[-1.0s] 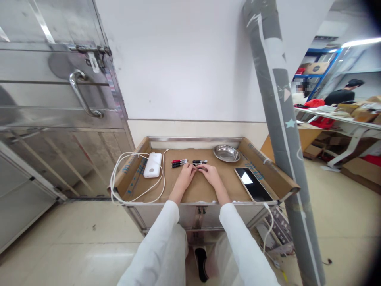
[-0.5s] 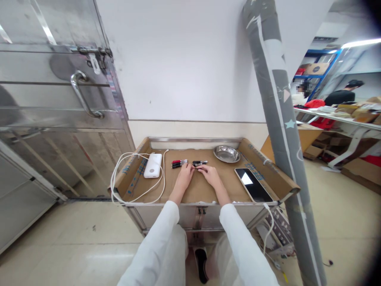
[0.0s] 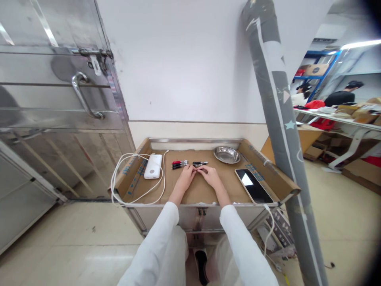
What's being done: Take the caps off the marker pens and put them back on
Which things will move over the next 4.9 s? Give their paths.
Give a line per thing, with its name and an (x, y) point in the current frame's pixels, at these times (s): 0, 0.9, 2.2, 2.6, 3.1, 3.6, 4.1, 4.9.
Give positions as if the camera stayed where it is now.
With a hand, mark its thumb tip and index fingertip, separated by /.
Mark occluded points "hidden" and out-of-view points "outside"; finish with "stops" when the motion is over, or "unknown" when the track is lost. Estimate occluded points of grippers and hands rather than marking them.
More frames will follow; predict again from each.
left hand: (195, 171)/(197, 171) (187, 169)/(190, 165) (190, 172)/(192, 169) (190, 172)/(192, 170) (191, 171)/(193, 168) (188, 165)/(192, 165) (193, 169)/(196, 167) (192, 168)/(193, 165)
right hand: (199, 171)/(196, 170) (199, 171)/(197, 171) (202, 169)/(199, 169) (203, 169)/(200, 169) (205, 168)/(202, 167) (207, 167)/(203, 167) (208, 165)/(204, 165) (202, 168)/(199, 158)

